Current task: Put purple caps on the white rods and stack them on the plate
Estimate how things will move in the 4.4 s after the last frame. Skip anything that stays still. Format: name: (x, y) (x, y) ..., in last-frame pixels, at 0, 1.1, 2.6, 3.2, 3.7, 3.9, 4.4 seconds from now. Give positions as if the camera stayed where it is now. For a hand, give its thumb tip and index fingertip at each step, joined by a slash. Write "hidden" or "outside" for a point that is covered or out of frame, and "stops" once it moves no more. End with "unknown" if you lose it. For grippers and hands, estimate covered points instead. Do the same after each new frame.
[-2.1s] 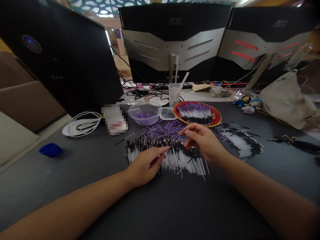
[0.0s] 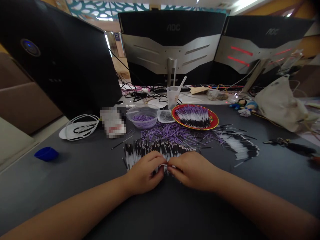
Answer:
white rod with black tip: (164, 166) (190, 132) hidden hidden hidden hidden hidden
white rod with black tip: hidden hidden hidden hidden hidden (151, 152) (155, 161)
purple cap: (166, 165) (183, 130) hidden hidden hidden hidden hidden
left hand: (162, 168)/(170, 165) (155, 154)/(159, 144) (142, 154)/(133, 159) (140, 149)/(135, 157) (150, 148)/(153, 144) (156, 158)/(160, 147) (158, 168)/(163, 167)
right hand: (171, 169)/(173, 170) (182, 130)/(184, 134) (191, 141)/(191, 142) (193, 139)/(193, 141) (189, 143)/(188, 143) stops

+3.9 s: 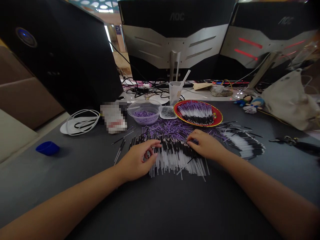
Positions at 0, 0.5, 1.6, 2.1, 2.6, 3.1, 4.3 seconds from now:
white rod with black tip: (151, 148) (156, 158) (178, 144) (177, 146) stops
purple cap: hidden (189, 138) (183, 144) (182, 145) (181, 148) (191, 134) hidden
left hand: (156, 155)/(161, 143) (158, 165)/(164, 163) (175, 147)/(178, 142) (176, 148)/(173, 148) (178, 151)/(177, 148) (175, 150)/(179, 147) (173, 150)/(176, 149)
right hand: (189, 142)/(188, 143) (190, 141)/(189, 141) (179, 146)/(176, 144) (181, 147)/(177, 146) (182, 152)/(180, 151) (191, 136)/(191, 134) (196, 140)/(196, 143)

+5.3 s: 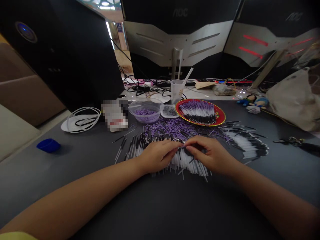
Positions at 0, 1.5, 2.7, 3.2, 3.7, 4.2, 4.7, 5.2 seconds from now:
white rod with black tip: (176, 148) (165, 139) (166, 144) (172, 144) (174, 144) (174, 144) (168, 136) (172, 150)
purple cap: hidden (199, 136) (179, 140) (186, 133) (187, 134) (186, 136) (155, 130) (171, 146)
left hand: (175, 151)/(182, 146) (163, 143)/(168, 141) (165, 150)/(171, 138) (166, 153)/(174, 143) (167, 153)/(174, 143) (167, 152)/(174, 144) (154, 130)/(153, 129) (170, 149)/(173, 143)
right hand: (188, 148)/(183, 147) (201, 137)/(199, 139) (180, 140)/(182, 138) (191, 132)/(192, 132) (193, 131)/(194, 130) (189, 135)/(188, 135) (184, 144)/(183, 140) (174, 159)/(172, 159)

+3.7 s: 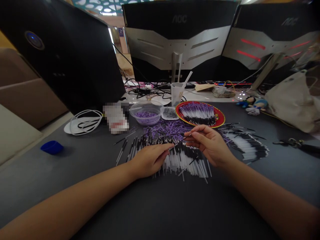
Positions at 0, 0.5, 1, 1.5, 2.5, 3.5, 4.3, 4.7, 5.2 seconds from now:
white rod with black tip: (174, 145) (175, 145) (169, 137) (172, 152) (208, 115) hidden hidden hidden hidden
purple cap: (187, 135) (186, 138) (156, 132) (172, 148) (208, 110) hidden hidden hidden hidden
left hand: (167, 154)/(174, 145) (168, 154)/(174, 146) (155, 132)/(153, 131) (170, 150)/(173, 144) (164, 150)/(170, 141) (165, 153)/(158, 155) (164, 150)/(157, 155) (160, 149)/(157, 154) (162, 149)/(159, 152)
right hand: (193, 132)/(194, 132) (189, 137)/(188, 136) (184, 146)/(183, 142) (174, 160)/(173, 161) (206, 113)/(208, 115) (204, 148)/(202, 148) (195, 144)/(193, 145) (191, 143)/(191, 145) (192, 147)/(195, 148)

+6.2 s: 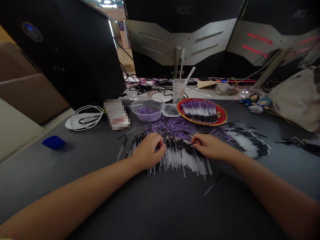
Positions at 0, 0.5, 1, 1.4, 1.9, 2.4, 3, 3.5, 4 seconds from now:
white rod with black tip: (164, 141) (163, 141) (163, 145) (169, 148) (175, 151) (176, 151) (174, 158) stops
purple cap: hidden (195, 140) (194, 136) (187, 144) (184, 152) (181, 151) (178, 157) (178, 160) (177, 160)
left hand: (163, 145)/(160, 148) (163, 145)/(160, 148) (163, 149)/(160, 154) (167, 151)/(174, 145) (172, 155)/(176, 151) (171, 155)/(173, 151) (168, 159)/(166, 160) (169, 161)/(167, 162) (169, 160)/(168, 161)
right hand: (194, 145)/(193, 145) (195, 141)/(196, 142) (194, 137)/(194, 134) (188, 144)/(189, 140) (187, 152)/(187, 148) (187, 153)/(183, 150) (188, 163)/(184, 164) (184, 164)/(184, 169) (184, 164)/(183, 170)

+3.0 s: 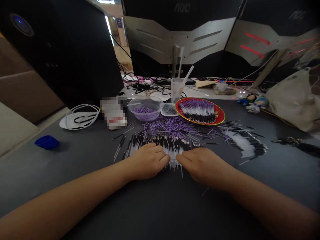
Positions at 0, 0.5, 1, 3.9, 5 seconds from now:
white rod with black tip: (171, 158) (172, 160) (172, 160) hidden (158, 144)
purple cap: hidden hidden hidden (193, 134) (176, 131)
right hand: (186, 163)/(182, 165) (182, 164)/(182, 169) (182, 165)/(181, 170) (196, 129)/(197, 130) (181, 130)/(180, 124)

